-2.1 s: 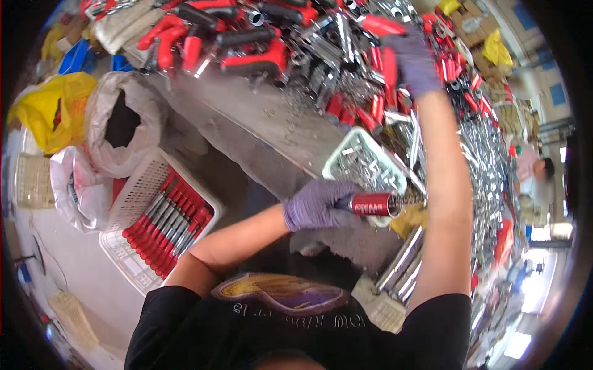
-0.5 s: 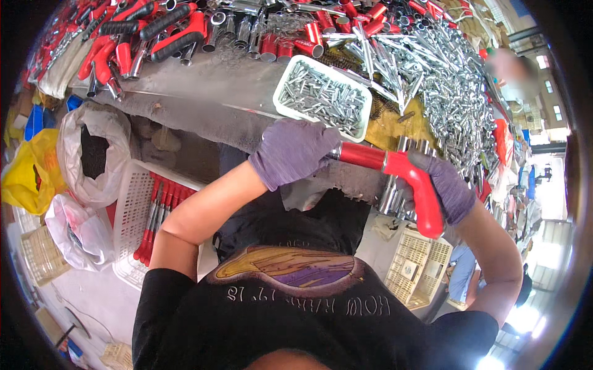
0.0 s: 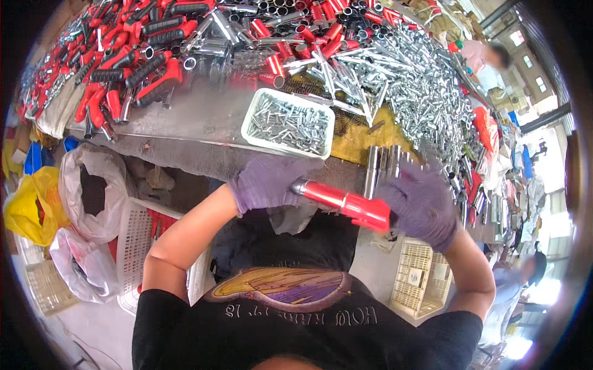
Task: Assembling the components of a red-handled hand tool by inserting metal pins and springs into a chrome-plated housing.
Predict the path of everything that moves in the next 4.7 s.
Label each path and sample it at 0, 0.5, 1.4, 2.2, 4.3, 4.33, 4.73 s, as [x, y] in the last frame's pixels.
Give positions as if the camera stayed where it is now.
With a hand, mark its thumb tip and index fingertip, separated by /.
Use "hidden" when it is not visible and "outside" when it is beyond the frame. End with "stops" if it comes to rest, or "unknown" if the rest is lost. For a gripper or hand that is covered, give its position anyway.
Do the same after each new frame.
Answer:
red and black pistol-grip handle: [371, 213] [374, 208] [278, 218] hidden hidden hidden [266, 197]
chrome barrel with red sleeve: [304, 188] [302, 177] [312, 170] [324, 183] [331, 188] stops
short steel nozzle insert: hidden hidden hidden [355, 163] [363, 175] stops
left hand: [301, 188]/[309, 170] [297, 188]/[301, 165] [317, 178]/[314, 164] [333, 200]/[325, 188] [332, 206]/[334, 195] [332, 206]/[333, 195] [329, 208]/[329, 193]
right hand: [374, 214]/[371, 197] [366, 214]/[360, 198] [417, 127]/[417, 125] [365, 124]/[355, 113] [357, 189]/[351, 156] [354, 190]/[348, 157] [337, 194]/[351, 167]

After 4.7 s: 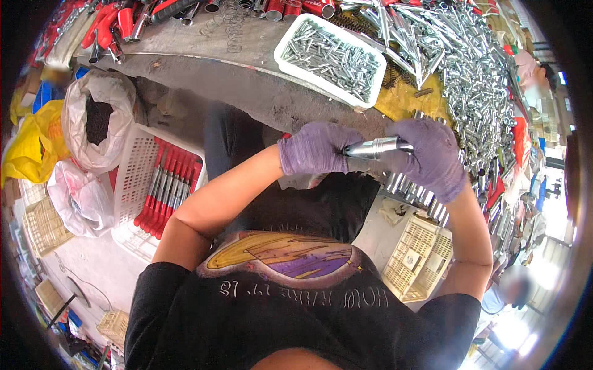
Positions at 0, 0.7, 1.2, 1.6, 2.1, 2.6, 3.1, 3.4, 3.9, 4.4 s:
red and black pistol-grip handle: [287, 141] [273, 157] [318, 196] [317, 191] [308, 173] [316, 182] [326, 192] [332, 220] [284, 242] [198, 181]
chrome barrel with red sleeve: [364, 149] [338, 178] [297, 173] [297, 171] [282, 160] [289, 165] [295, 170] [300, 175] [201, 192] [167, 199]
short steel nozzle insert: [404, 144] [393, 165] hidden hidden hidden hidden hidden hidden hidden hidden
left hand: [359, 169]/[361, 151] [350, 180]/[352, 159] [315, 184]/[319, 187] [314, 186]/[316, 191] [326, 180]/[327, 166] [321, 200]/[323, 196] [301, 166]/[299, 163] [286, 130]/[291, 134] [168, 131]/[179, 120] [194, 189]/[188, 171]
right hand: [377, 157]/[398, 129] [359, 186]/[378, 151] [315, 207]/[318, 190] [310, 201]/[316, 185] [303, 183]/[305, 166] [299, 191]/[300, 179] [311, 201]/[309, 194] [328, 222]/[324, 211] [297, 204]/[279, 205] [211, 186]/[212, 185]

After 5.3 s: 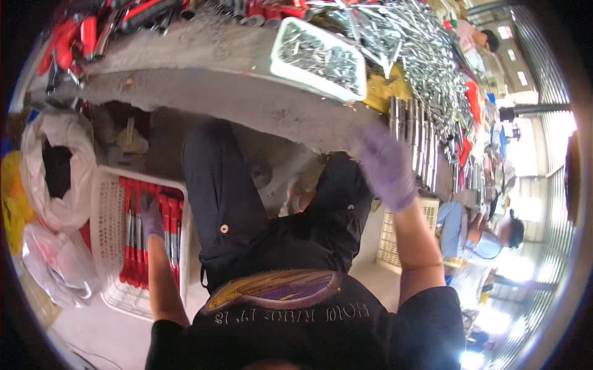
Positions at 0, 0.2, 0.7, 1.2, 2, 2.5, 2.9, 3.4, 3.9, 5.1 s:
red and black pistol-grip handle: [148, 192] [140, 184] hidden hidden hidden hidden hidden hidden hidden hidden
chrome barrel tube: [394, 125] [394, 125] [368, 106] [297, 60] [319, 89] [304, 85] [304, 79] [294, 72] [297, 84] [296, 92]
red sleeve with white lettering: hidden hidden hidden outside [361, 70] [340, 67] [339, 60] [317, 43] [324, 55] [324, 72]
dark coil spring: hidden hidden hidden hidden [341, 24] [340, 24] [411, 22] outside [330, 2] [342, 25]
left hand: [151, 196]/[147, 188] [176, 184]/[170, 168] [383, 100]/[374, 91] [312, 55]/[305, 61] [362, 99]/[346, 55] [340, 94]/[326, 56] [340, 89]/[327, 52] [326, 74]/[310, 41] [327, 90]/[310, 59] [325, 105]/[307, 66]
right hand: [352, 146]/[353, 129] [393, 110]/[400, 104] [398, 63]/[387, 56] outside [341, 23]/[340, 22] [343, 20]/[342, 18] [406, 22]/[403, 16] [344, 2]/outside outside [343, 26]/[345, 20]

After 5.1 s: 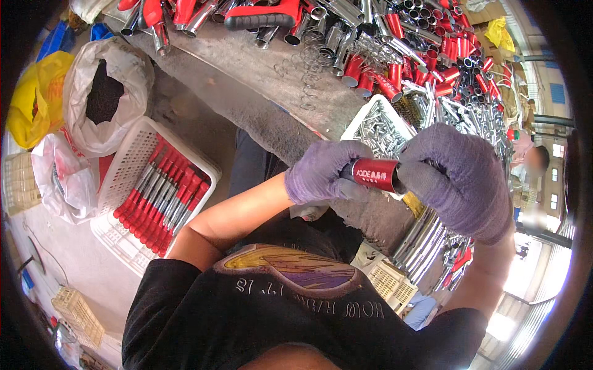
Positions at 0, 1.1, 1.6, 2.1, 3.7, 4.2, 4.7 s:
chrome barrel tube: [346, 171] [352, 173] [373, 198] [368, 204] [361, 190] [362, 198] [442, 131]
red sleeve with white lettering: [376, 174] [385, 179] [399, 208] [394, 217] [387, 207] [386, 215] [433, 211]
dark coil spring: [408, 178] [420, 187] hidden hidden hidden hidden hidden
red and black pistol-grip handle: hidden [523, 155] [454, 249] [440, 249] [422, 246] [418, 251] [419, 250]
left hand: [361, 205]/[366, 157] [364, 200]/[373, 158] [375, 220]/[393, 191] [373, 225]/[389, 194] [350, 200]/[366, 182] [360, 206]/[393, 195] [438, 133]/[440, 119]
right hand: [407, 182]/[413, 173] [517, 189]/[515, 121] [447, 263]/[462, 238] [430, 263]/[445, 235] [423, 249]/[414, 238] [411, 258]/[429, 237] [423, 246]/[440, 237]

